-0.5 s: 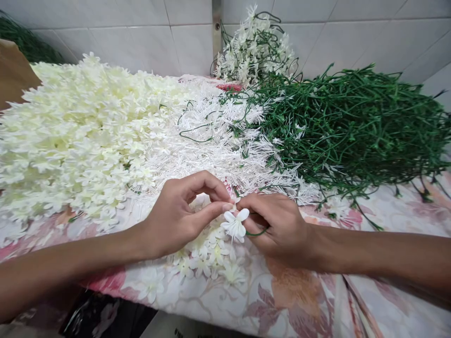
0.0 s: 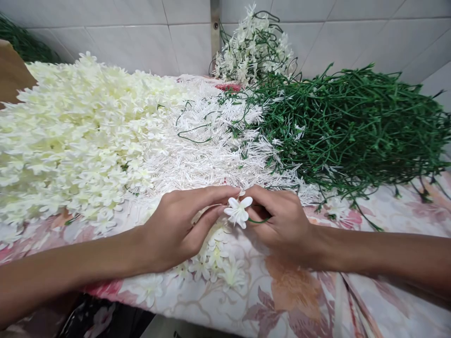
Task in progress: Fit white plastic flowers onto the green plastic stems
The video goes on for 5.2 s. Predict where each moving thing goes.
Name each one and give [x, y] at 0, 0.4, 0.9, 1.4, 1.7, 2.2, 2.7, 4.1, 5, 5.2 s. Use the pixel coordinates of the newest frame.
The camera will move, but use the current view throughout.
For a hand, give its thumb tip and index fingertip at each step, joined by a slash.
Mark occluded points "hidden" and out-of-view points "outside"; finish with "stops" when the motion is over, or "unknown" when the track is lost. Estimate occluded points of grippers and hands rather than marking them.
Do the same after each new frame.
green plastic stem with white flower: [248, 216] [247, 226] [244, 213] [249, 209] [241, 217] [242, 210] [243, 214] [237, 210] stops
small white plastic flower piece: [228, 206] [225, 205] [223, 193] [210, 182] [227, 211] [225, 201] [229, 197] [225, 203] stops
left hand: [221, 208]/[239, 195] [228, 216]/[245, 197] [228, 194]/[225, 197] [209, 183]/[211, 184] [224, 212]/[231, 215] [227, 201]/[226, 202] [231, 198]/[229, 199] [222, 200]/[228, 205] [226, 202]/[232, 205] [229, 200]/[232, 205]
right hand: [247, 204]/[251, 218] [241, 208]/[242, 222] [240, 206]/[244, 206] [237, 213]/[241, 225] [235, 227]/[231, 218] [247, 203]/[253, 217] [247, 200]/[239, 211] [236, 206]/[253, 222] [234, 209]/[250, 225] [232, 210]/[250, 225]

